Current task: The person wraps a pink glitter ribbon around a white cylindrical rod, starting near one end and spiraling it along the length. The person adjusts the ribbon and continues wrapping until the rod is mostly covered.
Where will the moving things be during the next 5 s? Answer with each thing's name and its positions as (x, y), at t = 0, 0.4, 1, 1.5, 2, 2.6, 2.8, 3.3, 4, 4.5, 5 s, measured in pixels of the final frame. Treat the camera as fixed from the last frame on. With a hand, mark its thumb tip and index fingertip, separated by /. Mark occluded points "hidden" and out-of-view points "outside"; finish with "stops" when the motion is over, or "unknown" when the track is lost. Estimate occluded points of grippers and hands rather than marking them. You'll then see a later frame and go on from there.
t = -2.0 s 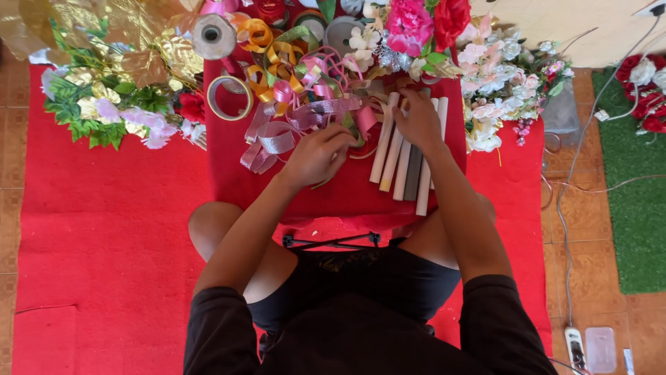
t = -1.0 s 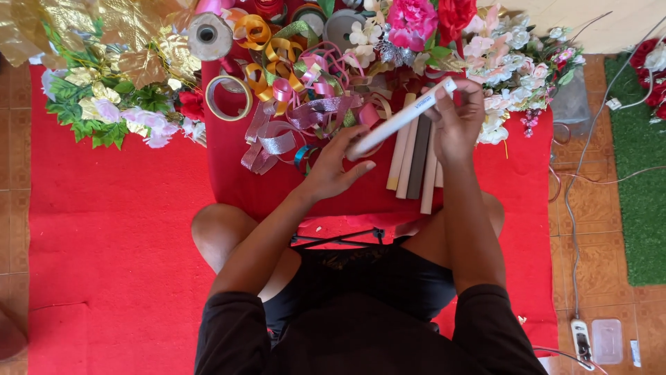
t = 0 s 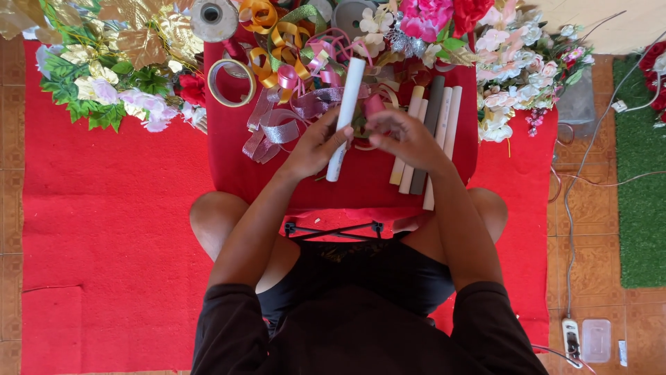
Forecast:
white cylindrical rod: (346, 119) (375, 117) (340, 123) (350, 133) (331, 115) (378, 117) (382, 101) (340, 112) (319, 118) (339, 131) (339, 129)
teal satin ribbon: (322, 150) (322, 150) (322, 150) (322, 150) (322, 150) (322, 150) (322, 150) (322, 150) (322, 150) (347, 139) (371, 130)
thin pink ribbon: (329, 56) (329, 56) (329, 56) (329, 56) (329, 56) (329, 56) (329, 56) (329, 56) (329, 56) (329, 56) (347, 80)
left hand: (349, 129)/(356, 107) (360, 145)/(363, 119) (328, 113)/(320, 95) (356, 143)/(355, 114) (340, 117)/(333, 94) (358, 139)/(359, 117) (344, 124)/(340, 104) (305, 95)/(304, 75) (345, 117)/(335, 108) (361, 137)/(358, 118) (358, 139)/(357, 117)
right hand: (370, 138)/(367, 118) (405, 102)/(405, 88) (362, 150)/(356, 141) (350, 164)/(348, 150) (345, 164)/(340, 147) (392, 111)/(390, 93) (420, 95)/(416, 82) (380, 130)/(379, 121) (362, 127)/(358, 118) (368, 115)/(371, 111) (444, 93)/(451, 84)

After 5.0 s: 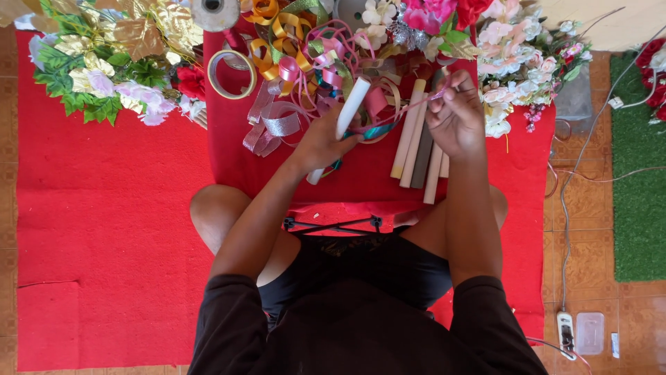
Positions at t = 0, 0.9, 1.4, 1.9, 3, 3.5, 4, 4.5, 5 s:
white cylindrical rod: (339, 129) (299, 112) (287, 104) (199, 91) (314, 131) (293, 129) (188, 92) (254, 109) (316, 121)
pink glitter ribbon: hidden (347, 117) (338, 134) (276, 94) (350, 155) (336, 157) (312, 100) (399, 106) (364, 140)
teal satin ribbon: (375, 131) hidden hidden (367, 129) (359, 156) stops
thin pink ribbon: (349, 79) (342, 62) stops
left hand: (358, 139)/(357, 116) (325, 108)/(322, 94) (318, 106)/(313, 87) (206, 82)/(198, 63) (341, 158)/(346, 134) (324, 159)/(326, 128) (207, 77)/(192, 64) (284, 112)/(274, 100) (345, 127)/(336, 112)
right hand: (446, 92)/(453, 84) (377, 113)/(392, 98) (356, 162)/(340, 142) (357, 147)/(361, 146) (346, 148)/(338, 122) (330, 175)/(321, 153) (388, 125)/(383, 121) (463, 90)/(473, 87) (367, 124)/(380, 117)

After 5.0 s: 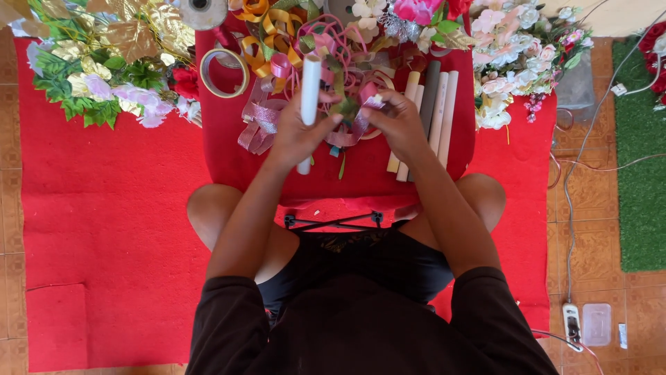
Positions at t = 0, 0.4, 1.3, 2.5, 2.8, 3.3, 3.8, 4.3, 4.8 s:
white cylindrical rod: (308, 114) (316, 118) (318, 118) (316, 115) (331, 122) (333, 128) (326, 129) (321, 126) (318, 126)
pink glitter ribbon: (352, 127) (347, 129) (348, 127) (347, 121) (355, 111) (359, 113) (351, 117) (345, 121) (345, 121)
left hand: (338, 119)/(328, 103) (346, 115)/(334, 102) (346, 116)/(338, 105) (328, 103)/(333, 99) (338, 114)/(343, 101) (345, 120)/(342, 102) (345, 116)/(343, 108) (342, 114)/(337, 112) (340, 111)/(335, 109)
right hand: (361, 115)/(374, 108) (347, 123)/(353, 116) (351, 118)/(355, 114) (356, 113)/(354, 110) (357, 113)/(353, 111) (361, 113)/(359, 111) (354, 115)/(351, 112) (350, 124)/(352, 123) (349, 121)/(353, 117)

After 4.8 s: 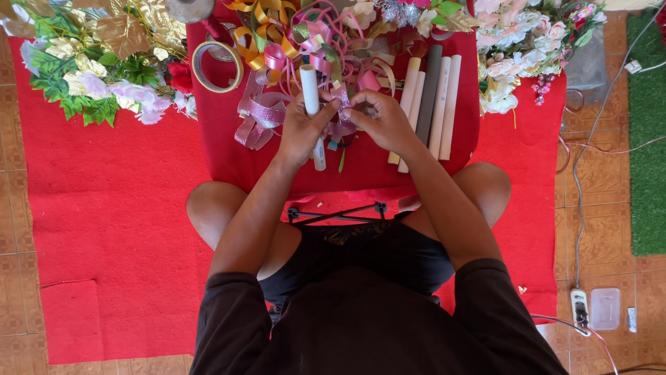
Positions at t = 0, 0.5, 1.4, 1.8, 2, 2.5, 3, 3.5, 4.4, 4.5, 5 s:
white cylindrical rod: (313, 118) (311, 116) (311, 116) (315, 119) (315, 120) (327, 124) (332, 126) (332, 127) (331, 131) stops
pink glitter ribbon: (341, 112) (340, 109) (338, 109) (343, 111) (343, 111) (351, 101) (349, 96) (352, 96) (354, 99) (353, 100) (355, 104)
left hand: (336, 102)/(330, 100) (334, 103)/(330, 100) (335, 104)/(330, 101) (337, 106)/(333, 103) (339, 108)/(334, 104) (331, 103)/(343, 97) (343, 108)/(347, 96) (345, 111)/(346, 94) (345, 112)/(344, 94) (347, 115)/(346, 94) (348, 120)/(343, 99)
right hand: (346, 111)/(350, 107) (395, 97)/(413, 93) (387, 93)/(402, 82) (344, 106)/(345, 98) (347, 108)/(347, 102) (355, 96)/(354, 93) (352, 96)/(351, 92) (351, 96)/(357, 90) (352, 93)/(354, 93) (348, 97)/(351, 97) (354, 99)/(357, 99)

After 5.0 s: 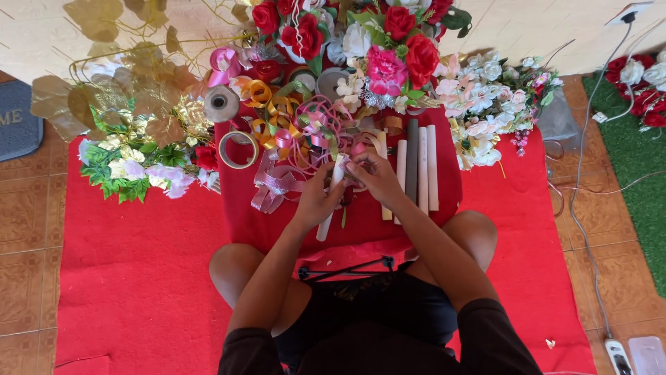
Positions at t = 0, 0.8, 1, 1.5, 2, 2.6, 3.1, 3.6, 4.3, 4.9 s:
white cylindrical rod: (332, 196) (333, 194) (334, 193) (333, 181) (330, 178) (328, 181) stops
left hand: (344, 182)/(339, 165) (346, 179)/(341, 161) (348, 179)/(341, 161) (345, 177)/(335, 158) (342, 177)/(344, 158) (339, 176)/(345, 156) (338, 177)/(343, 156) (338, 177)/(339, 153) (337, 177)/(336, 150) (333, 175)/(332, 148)

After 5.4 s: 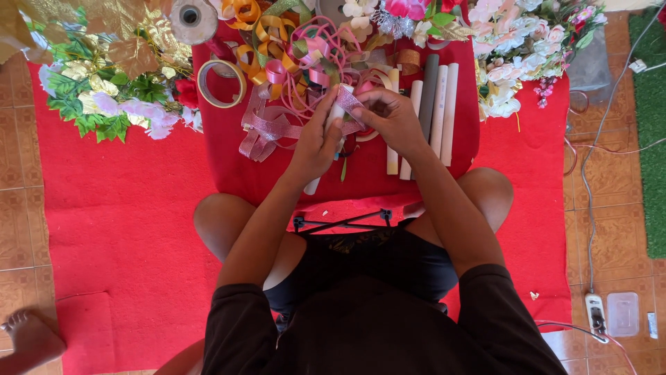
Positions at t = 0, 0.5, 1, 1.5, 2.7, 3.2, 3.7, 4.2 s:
pink glitter ribbon: (351, 106) (349, 104) (348, 103) (346, 104) (347, 107) (346, 110) (346, 114) (344, 120)
left hand: (337, 121)/(335, 89) (340, 117)/(330, 80) (336, 114)/(327, 77) (331, 116)/(332, 104) (340, 119)/(340, 106) (331, 116)/(343, 109) (328, 118)/(338, 108) (333, 118)/(339, 105)
right hand: (351, 113)/(354, 99) (355, 107)/(358, 101) (355, 106)/(357, 103) (354, 105)/(356, 104) (351, 109)/(354, 106) (350, 112)/(354, 108) (349, 113)/(352, 110) (346, 121)/(349, 119)

